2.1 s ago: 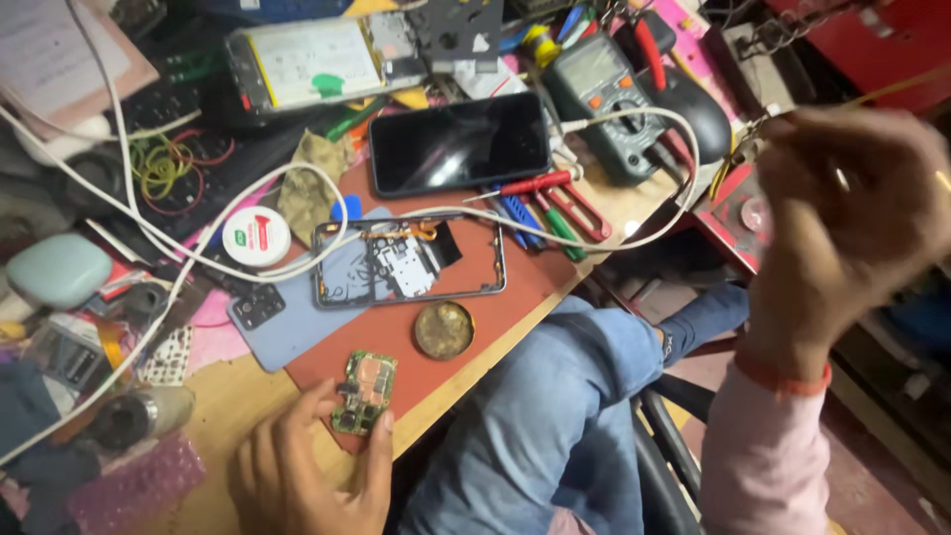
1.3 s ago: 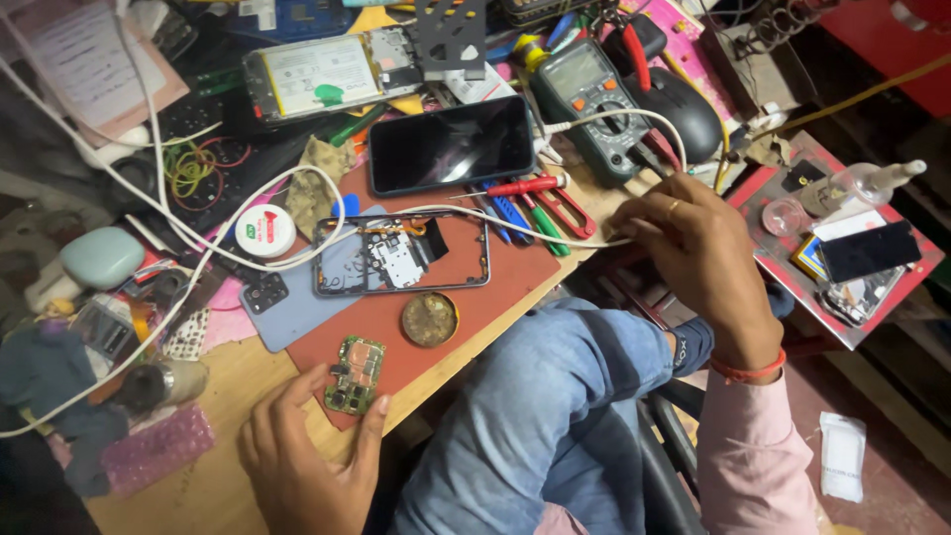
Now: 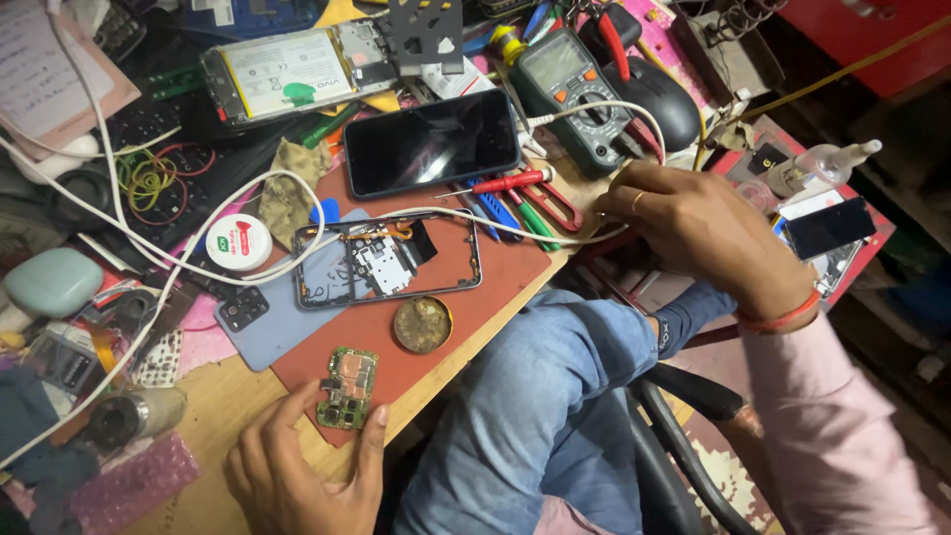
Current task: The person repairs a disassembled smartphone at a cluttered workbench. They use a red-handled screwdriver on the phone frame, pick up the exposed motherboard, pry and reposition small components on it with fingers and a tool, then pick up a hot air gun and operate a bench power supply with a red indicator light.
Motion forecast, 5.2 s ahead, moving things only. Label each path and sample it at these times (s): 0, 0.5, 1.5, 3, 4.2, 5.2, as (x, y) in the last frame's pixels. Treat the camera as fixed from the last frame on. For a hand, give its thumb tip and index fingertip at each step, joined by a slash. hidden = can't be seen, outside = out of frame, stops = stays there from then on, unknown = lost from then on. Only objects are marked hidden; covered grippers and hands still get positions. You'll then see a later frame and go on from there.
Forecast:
green phone motherboard: (346, 389) (350, 387) (362, 388) (388, 405) stops

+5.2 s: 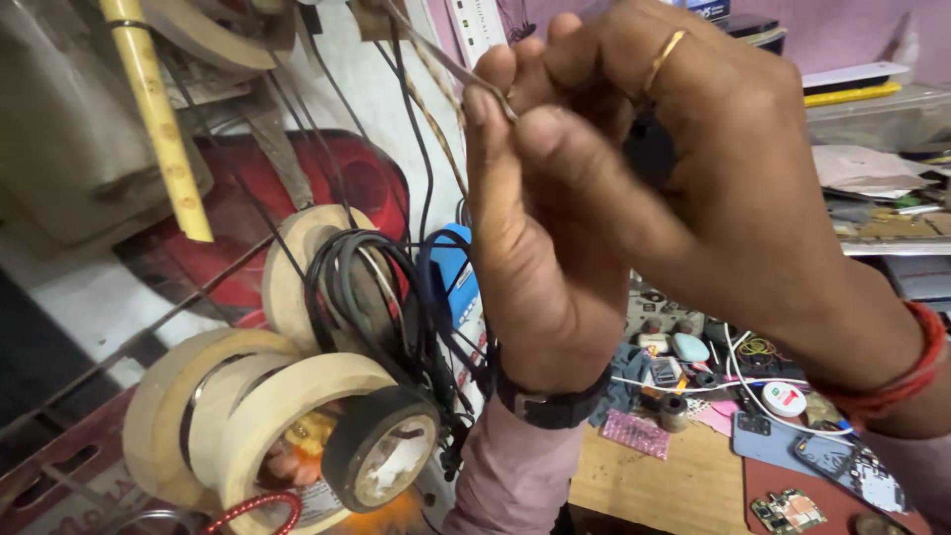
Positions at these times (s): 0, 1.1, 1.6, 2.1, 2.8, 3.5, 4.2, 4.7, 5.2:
small piece of silver foil tape: (502, 104) hidden (864, 532) (868, 510) (867, 508) (868, 508) (868, 512) (880, 521) outside
left hand: (473, 119)/(513, 80) (940, 487)/(924, 411) outside/(838, 531) (851, 530)/(851, 506) (854, 517)/(853, 490) (848, 514)/(852, 491) (855, 507)/(860, 484) (864, 518)/(878, 497) outside/(850, 524)
right hand: (540, 123)/(581, 115) (939, 475)/outside outside/(906, 534) (880, 519)/(898, 506) (879, 531)/(896, 508) (897, 525)/(911, 510) outside/(894, 526) outside/(903, 530) outside

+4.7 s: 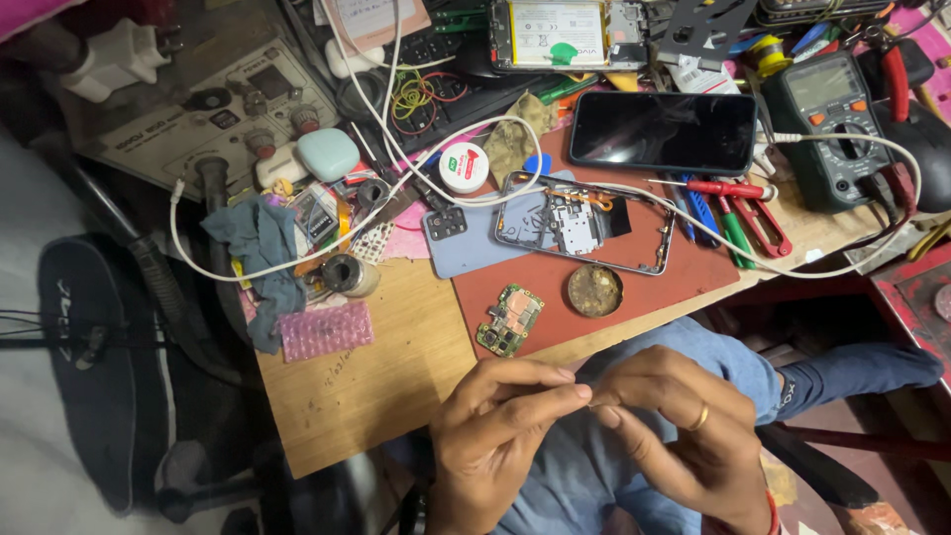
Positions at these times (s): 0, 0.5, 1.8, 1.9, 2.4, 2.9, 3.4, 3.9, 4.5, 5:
small piece of silver foil tape: (588, 398) (575, 417) (555, 421) (557, 420) (558, 425) (558, 446) (529, 420) (521, 410) (545, 384) (540, 377)
left hand: (572, 399)/(582, 385) (576, 426)/(562, 410) (541, 458)/(524, 431) (539, 460)/(523, 433) (546, 461)/(521, 439) (549, 461)/(505, 426) (515, 435)/(499, 426) (511, 457)/(505, 450) (491, 340)/(507, 299) (499, 322)/(504, 276)
right hand: (605, 410)/(611, 394) (589, 433)/(592, 420) (557, 453)/(562, 432) (554, 455)/(562, 431) (560, 455)/(569, 439) (578, 454)/(581, 441) (596, 418)/(580, 381) (586, 408)/(574, 379) (567, 390)/(566, 387) (561, 381)/(561, 374)

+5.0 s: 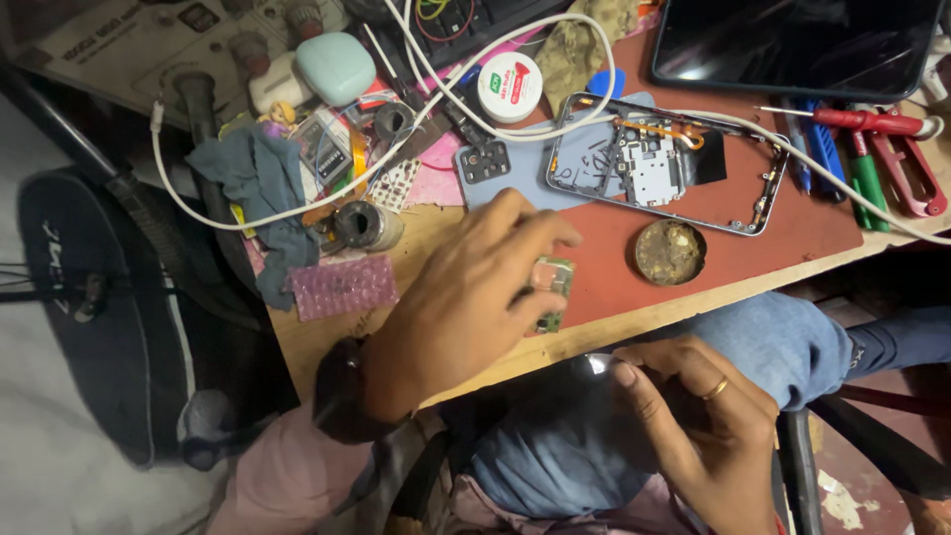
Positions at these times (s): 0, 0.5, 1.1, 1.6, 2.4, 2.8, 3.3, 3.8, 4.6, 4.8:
green phone motherboard: (547, 294) (564, 325) (571, 332) (581, 343) (592, 351) (587, 343) (586, 345) (594, 348) (600, 358) (598, 354)
small piece of silver foil tape: (599, 363) (591, 358) (598, 357) (607, 368) (619, 371) (617, 355) (616, 353) (625, 357) (639, 355) (635, 348)
left hand: (555, 300)/(565, 242) (572, 309)/(571, 266) (581, 310)/(583, 275) (592, 318)/(598, 283) (612, 326)/(609, 290) (603, 315)/(601, 280) (605, 320)/(600, 285) (614, 337)/(611, 295) (618, 344)/(612, 303) (624, 336)/(621, 298)
right hand: (625, 370)/(625, 361) (614, 364)/(614, 354) (612, 367)/(623, 353) (621, 369)/(623, 356) (634, 369)/(632, 355) (635, 354)/(632, 335) (637, 354)/(630, 338) (645, 360)/(657, 332) (644, 351)/(674, 334) (647, 349)/(663, 337)

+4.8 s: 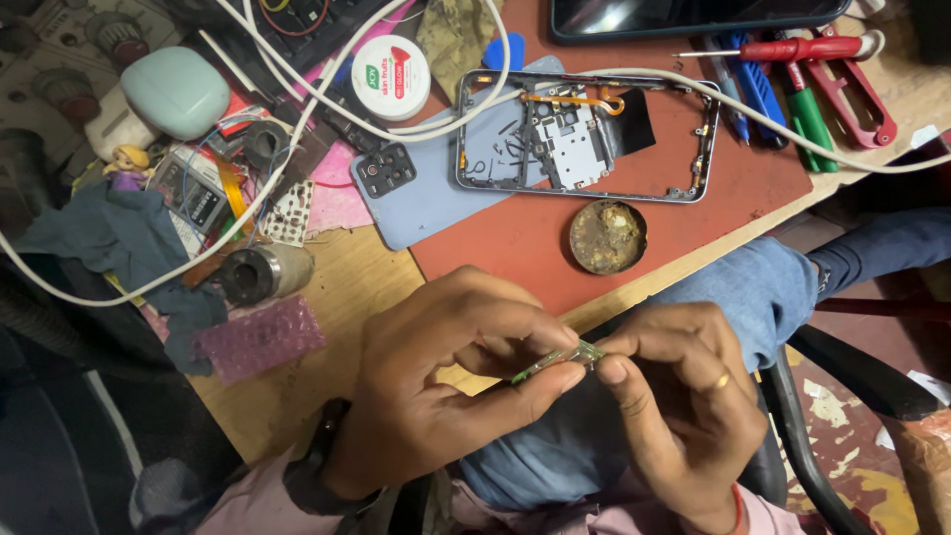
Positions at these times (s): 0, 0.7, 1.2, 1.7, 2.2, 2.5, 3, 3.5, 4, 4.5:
green phone motherboard: (557, 363) (552, 346) (560, 321) (548, 311) (532, 298) (533, 302) (527, 289) (505, 273) (506, 272) (519, 286)
small piece of silver foil tape: (591, 358) (592, 349) (602, 303) (588, 290) (568, 273) (572, 275) (561, 264) (529, 236) (533, 236) (554, 258)
left hand: (569, 367)/(556, 331) (559, 339)/(560, 297) (545, 321)/(511, 319) (533, 334)/(496, 338) (513, 323)/(476, 329) (519, 328)/(489, 328) (507, 313)/(471, 321) (472, 286)/(441, 297) (473, 272)/(446, 287) (499, 286)/(462, 295)
right hand: (604, 356)/(619, 342) (619, 356)/(624, 332) (592, 354)/(618, 334) (570, 319)/(592, 310) (558, 307)/(577, 304) (560, 304)/(579, 304) (551, 296)/(581, 287) (615, 278)/(625, 271) (593, 283)/(600, 263) (594, 265)/(596, 243)

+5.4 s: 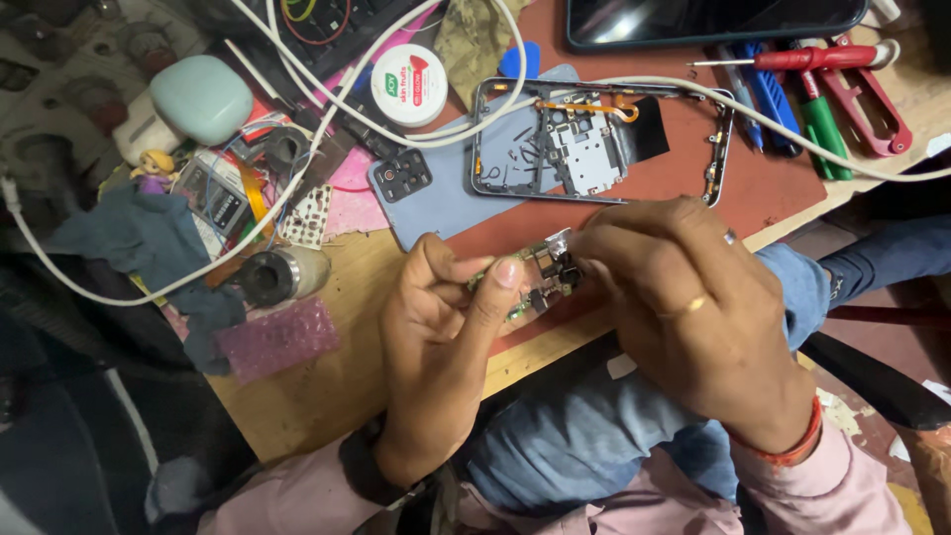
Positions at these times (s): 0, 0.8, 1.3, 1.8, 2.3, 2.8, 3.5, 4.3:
green phone motherboard: (528, 276) (522, 270) (396, 244) (343, 256) (333, 258) (378, 259) (301, 258) (284, 272)
small piece of silver foil tape: (557, 242) (554, 236) (413, 197) (348, 202) (350, 208) (404, 216) (321, 209) (304, 223)
left hand: (503, 267)/(485, 274) (501, 263)/(477, 277) (350, 243)/(325, 246) (283, 258)/(264, 273) (282, 258)/(253, 261) (350, 251)/(313, 255) (265, 264)/(227, 282) (255, 273)/(218, 286)
right hand: (600, 258)/(598, 238) (589, 245)/(602, 226) (652, 211)/(694, 145) (427, 186)/(421, 153) (406, 153)/(403, 144) (580, 294)/(564, 262) (525, 305)/(537, 277) (428, 234)/(435, 207)

